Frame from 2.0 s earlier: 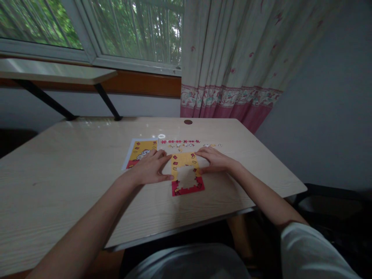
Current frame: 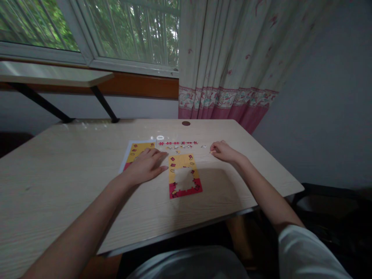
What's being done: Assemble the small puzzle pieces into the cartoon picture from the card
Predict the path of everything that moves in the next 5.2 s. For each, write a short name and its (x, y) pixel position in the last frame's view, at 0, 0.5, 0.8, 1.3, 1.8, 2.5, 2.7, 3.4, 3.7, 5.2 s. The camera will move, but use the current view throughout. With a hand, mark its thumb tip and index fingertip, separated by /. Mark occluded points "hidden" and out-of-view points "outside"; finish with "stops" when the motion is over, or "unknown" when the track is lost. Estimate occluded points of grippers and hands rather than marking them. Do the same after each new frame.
yellow puzzle piece: (211, 151) (187, 166) (184, 167) (183, 164) (194, 157) (182, 169) (181, 169) stops
left hand: (167, 167)/(167, 155) (183, 171)/(184, 172) (181, 168)/(182, 171) (178, 166)/(179, 170) (172, 172)/(172, 161) (171, 168)/(172, 161) (172, 167)/(171, 161) (175, 169)/(171, 160) (175, 168)/(171, 160) (125, 164)/(129, 160)
right hand: (212, 153)/(212, 152) (189, 166)/(190, 162) (185, 167)/(187, 163) (186, 165)/(187, 164) (196, 155)/(196, 156) (183, 170)/(184, 170) (183, 170)/(184, 171) (183, 172)/(183, 171) (184, 174)/(183, 173) (197, 172)/(191, 159)

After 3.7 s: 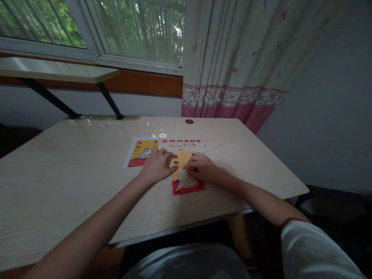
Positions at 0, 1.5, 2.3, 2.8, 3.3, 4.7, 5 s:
white and yellow puzzle piece with black lines: hidden hidden hidden hidden hidden (200, 159) (189, 164)
left hand: (178, 166)/(174, 158) (130, 160)/(133, 157) (130, 161)/(132, 157) (131, 160)/(134, 156) (159, 163)/(163, 160) (182, 165)/(184, 167) (187, 165)/(188, 167)
right hand: (187, 171)/(186, 171) (200, 171)/(194, 157) (200, 171)/(194, 157) (198, 157)/(193, 150) (201, 154)/(197, 149) (201, 160)/(201, 158) (190, 166)/(190, 162)

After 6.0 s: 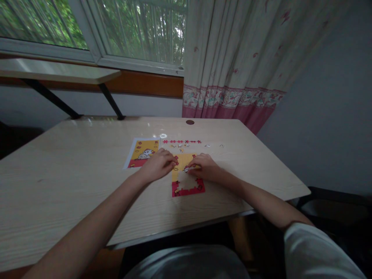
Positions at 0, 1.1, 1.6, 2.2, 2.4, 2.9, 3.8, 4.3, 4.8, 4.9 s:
white, yellow and red puzzle piece: (188, 146) (188, 146) (188, 146) (188, 146) (188, 146) (188, 146) (188, 146) (189, 146) (202, 154) (204, 156)
left hand: (175, 163)/(177, 164) (178, 171)/(185, 170) (177, 172)/(185, 173) (179, 171)/(186, 171) (179, 171)/(186, 172) (179, 171)/(186, 173) (175, 170)/(182, 170) stops
right hand: (189, 172)/(189, 168) (189, 170)/(189, 169) (190, 169)/(190, 169) (198, 172)/(194, 161) (198, 172)/(194, 161) (198, 172)/(194, 161) (196, 156)/(192, 152) (191, 149)/(189, 148) (206, 157)/(203, 156) (207, 158)/(205, 158)

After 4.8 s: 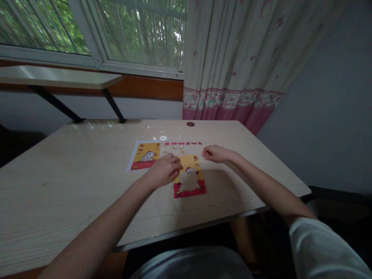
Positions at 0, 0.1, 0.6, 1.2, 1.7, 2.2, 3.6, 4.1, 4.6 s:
white, yellow and red puzzle piece: (203, 156) (205, 158) (200, 156) (191, 161) (196, 158) (194, 161) (188, 158) (189, 158) (197, 154)
left hand: (177, 170)/(181, 171) (177, 170)/(182, 171) (181, 170)/(186, 171) (184, 162)/(186, 166) (184, 163)/(185, 166) (181, 164)/(184, 162) (187, 161)/(190, 158) (187, 160)/(186, 156) (180, 163)/(183, 161)
right hand: (207, 158)/(204, 157) (209, 160)/(206, 159) (201, 157)/(199, 156) (195, 159)/(194, 158) (197, 159)/(197, 160) (196, 163)/(194, 164) (193, 161)/(193, 160) (191, 162)/(192, 161) (202, 156)/(201, 156)

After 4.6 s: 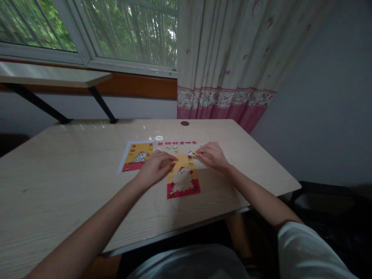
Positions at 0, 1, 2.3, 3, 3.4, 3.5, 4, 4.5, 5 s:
white, yellow and red puzzle piece: (191, 153) (189, 169) stops
pale puzzle piece with yellow edge: (216, 146) (216, 146) (216, 146) (216, 146) (216, 147) (216, 147) (216, 147) (193, 147) (187, 147)
left hand: (174, 163)/(177, 160) (178, 171)/(183, 170) (168, 169)/(171, 159) (170, 175)/(171, 161) stops
right hand: (196, 155)/(195, 155) (191, 170)/(192, 169) (196, 165)/(193, 159) (193, 170)/(190, 158) (203, 156)/(200, 149) (212, 148)/(210, 144) (216, 148)/(215, 147) (194, 149)/(193, 149) (202, 144)/(199, 144)

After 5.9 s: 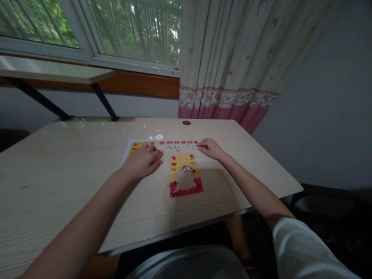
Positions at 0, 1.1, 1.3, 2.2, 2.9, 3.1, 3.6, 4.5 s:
white puzzle piece with black stripes: (177, 146) (177, 146) (177, 146) (176, 146) (176, 145) (178, 146) (177, 153) (184, 156)
left hand: (162, 160)/(162, 155) (164, 155)/(165, 153) (163, 156)/(165, 153) (175, 146)/(175, 147) (174, 148)/(175, 147) (175, 148)/(177, 148) (176, 153)/(177, 153) (180, 158)/(181, 154)
right hand: (198, 148)/(196, 147) (199, 148)/(195, 146) (199, 148)/(195, 146) (203, 150)/(199, 149) (202, 150)/(199, 149) (202, 150)/(199, 149) (191, 154)/(188, 150) (188, 161)/(188, 157)

